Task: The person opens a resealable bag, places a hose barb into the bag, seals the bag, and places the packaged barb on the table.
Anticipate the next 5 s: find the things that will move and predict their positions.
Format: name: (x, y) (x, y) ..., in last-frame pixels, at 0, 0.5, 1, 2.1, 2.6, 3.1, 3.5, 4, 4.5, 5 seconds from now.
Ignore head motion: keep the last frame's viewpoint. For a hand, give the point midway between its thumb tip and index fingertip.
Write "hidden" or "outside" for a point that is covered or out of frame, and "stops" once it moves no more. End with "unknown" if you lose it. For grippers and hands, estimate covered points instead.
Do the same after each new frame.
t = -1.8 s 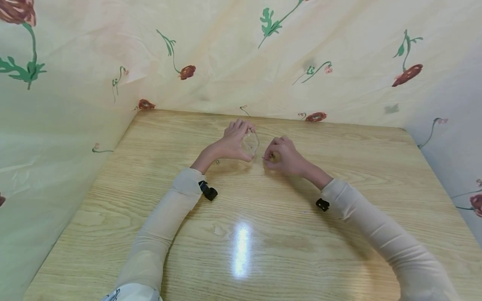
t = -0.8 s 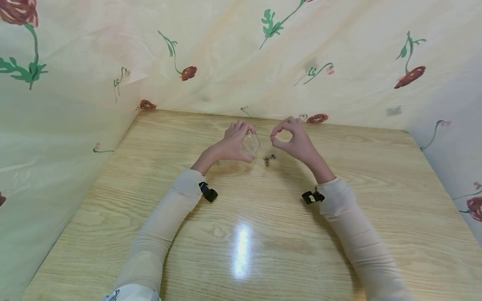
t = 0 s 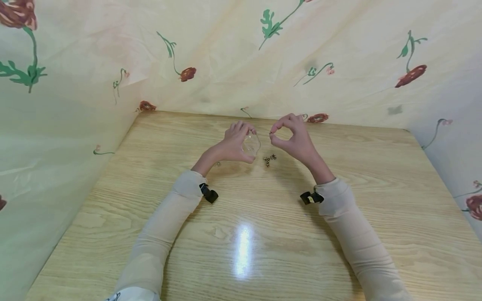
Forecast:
tiny dark metal fitting: (270, 135) (266, 137) (263, 139) (259, 142) (258, 142) (252, 149) stops
right hand: (280, 135) (276, 137) (272, 140) (268, 143) (267, 142) (268, 142) (273, 140) (278, 145) (277, 155) (277, 160)

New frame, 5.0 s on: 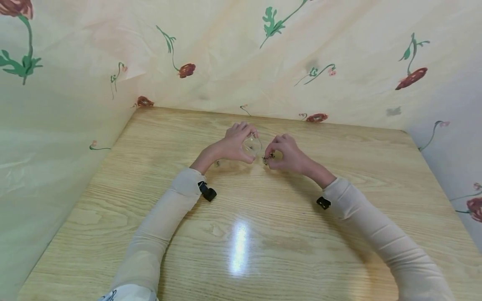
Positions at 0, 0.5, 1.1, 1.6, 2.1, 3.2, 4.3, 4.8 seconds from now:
tiny dark metal fitting: (266, 164) (266, 165) (263, 169) (263, 169) (265, 167) (266, 166) (272, 150) (273, 142)
right hand: (276, 160) (275, 165) (273, 171) (273, 172) (275, 171) (277, 168) (281, 148) (282, 141)

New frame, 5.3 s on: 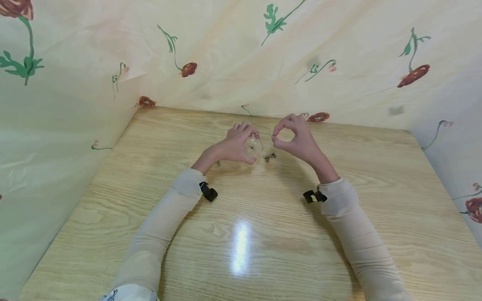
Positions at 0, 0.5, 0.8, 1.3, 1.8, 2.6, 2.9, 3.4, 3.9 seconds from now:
tiny dark metal fitting: (273, 138) (267, 139) (264, 143) (263, 144) (262, 145) (262, 145) hidden hidden hidden
right hand: (282, 137) (277, 141) (274, 143) (272, 145) (271, 145) (271, 143) (271, 143) (276, 140) (283, 142)

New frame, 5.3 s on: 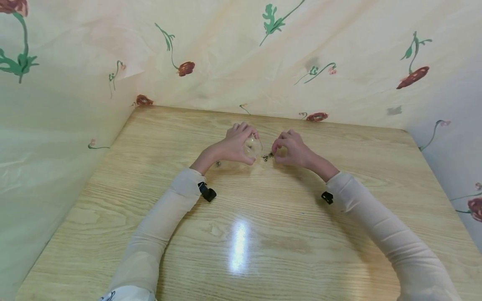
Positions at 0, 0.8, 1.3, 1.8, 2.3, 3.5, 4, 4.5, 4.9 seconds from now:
tiny dark metal fitting: (273, 155) (273, 156) (274, 157) (274, 158) (273, 155) (276, 135) (275, 135) (269, 139) (261, 146)
right hand: (283, 156) (282, 158) (284, 160) (284, 162) (283, 158) (285, 134) (284, 136) (278, 141) (270, 147)

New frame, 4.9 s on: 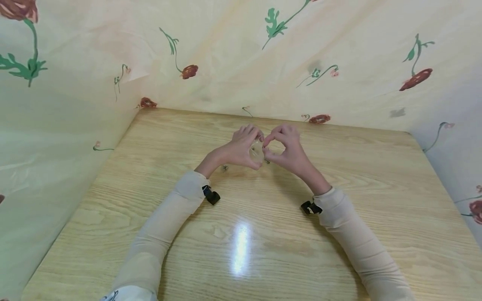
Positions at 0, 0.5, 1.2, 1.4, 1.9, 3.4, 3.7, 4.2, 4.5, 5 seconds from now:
right hand: (273, 149) (271, 150) (269, 151) (269, 151) (270, 150) (286, 144) (288, 150) (285, 155) (284, 156) (281, 157)

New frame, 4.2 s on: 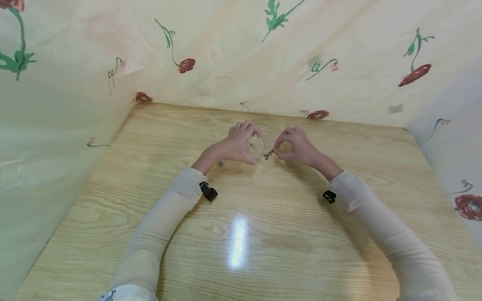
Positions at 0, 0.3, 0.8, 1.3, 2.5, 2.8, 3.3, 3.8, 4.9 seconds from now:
tiny dark metal fitting: (273, 150) (273, 150) (272, 151) (272, 152) (272, 152) (272, 153) (273, 153) (275, 152) (281, 139)
right hand: (284, 151) (283, 152) (280, 153) (281, 153) (281, 155) (280, 155) (282, 156) (285, 155) (290, 139)

